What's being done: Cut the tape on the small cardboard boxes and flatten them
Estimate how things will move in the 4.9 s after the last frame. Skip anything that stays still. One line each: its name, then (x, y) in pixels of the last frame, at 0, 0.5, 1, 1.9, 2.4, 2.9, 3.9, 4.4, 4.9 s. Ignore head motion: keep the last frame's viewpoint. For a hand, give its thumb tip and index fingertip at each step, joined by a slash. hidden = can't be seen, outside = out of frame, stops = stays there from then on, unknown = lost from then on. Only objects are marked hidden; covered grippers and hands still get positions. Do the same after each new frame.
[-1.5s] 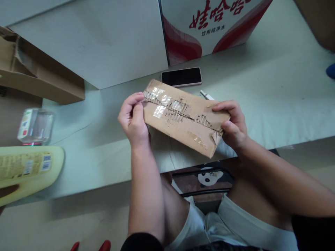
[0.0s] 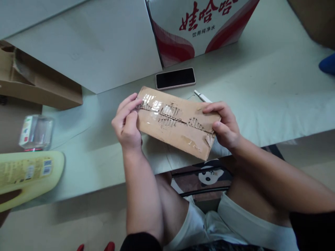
small brown cardboard box: (176, 123) (160, 120) (152, 80) (175, 92) (153, 109) (154, 118) (159, 125) (152, 113) (155, 108)
white utility knife: (203, 98) (203, 98) (203, 98) (203, 98) (203, 98) (203, 98) (211, 104) (215, 103) (220, 101)
left hand: (134, 111)/(141, 102) (114, 114)/(120, 112) (129, 104)/(139, 103) (155, 111)/(167, 135) unknown
right hand: (211, 124)/(203, 114) (210, 113)/(197, 104) (198, 131)/(187, 105) (205, 120)/(195, 98) (193, 136)/(180, 114) (197, 131)/(185, 109) (214, 122)/(211, 112) (218, 118)/(211, 114) (224, 109)/(222, 110)

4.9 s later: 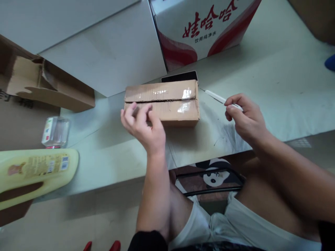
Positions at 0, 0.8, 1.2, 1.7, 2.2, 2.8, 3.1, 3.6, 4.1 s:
small brown cardboard box: (161, 108) (165, 99) stops
white utility knife: (222, 100) (247, 103) (238, 108) (228, 115) (229, 112) (231, 113) (227, 113) (229, 114) (231, 112)
right hand: (226, 107)/(224, 109) (270, 110)/(256, 107) unknown

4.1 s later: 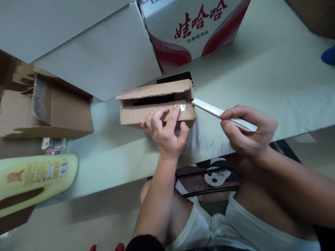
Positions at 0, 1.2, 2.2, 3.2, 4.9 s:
small brown cardboard box: (157, 103) (154, 106) (138, 130) (152, 113) (148, 120)
white utility knife: (221, 114) (213, 100) stops
right hand: (220, 122)/(217, 124) (204, 119)/(206, 105) (178, 146)/(175, 139) (184, 134)/(182, 121) (212, 103)/(210, 112)

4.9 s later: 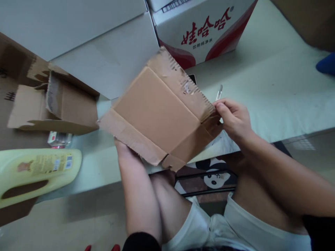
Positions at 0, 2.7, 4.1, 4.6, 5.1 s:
small brown cardboard box: (160, 113) (263, 26) stops
small brown cardboard box: (57, 105) (57, 105) (90, 105) (165, 109) (193, 111)
left hand: (117, 122)/(130, 115) (130, 116)/(133, 118) (72, 155)/(81, 158) (77, 143)/(84, 134) (107, 116)/(130, 109)

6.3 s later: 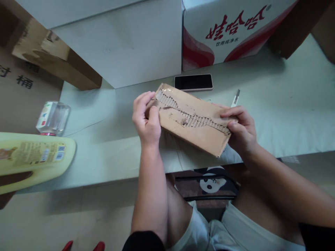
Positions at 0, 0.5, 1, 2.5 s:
small brown cardboard box: (193, 120) (175, 99) (193, 81) (182, 128)
left hand: (153, 106)/(155, 96) (123, 111)/(126, 102) (147, 103)/(159, 111) (151, 110)/(141, 101)
right hand: (226, 123)/(222, 118) (214, 120)/(200, 114) (210, 139)/(208, 110) (211, 136)/(202, 127)

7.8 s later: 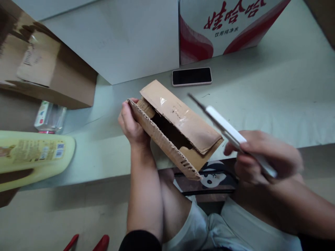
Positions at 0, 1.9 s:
white utility knife: (233, 136) (229, 96)
small brown cardboard box: (175, 129) (164, 130)
right hand: (225, 152)/(218, 150) (217, 130)/(208, 101)

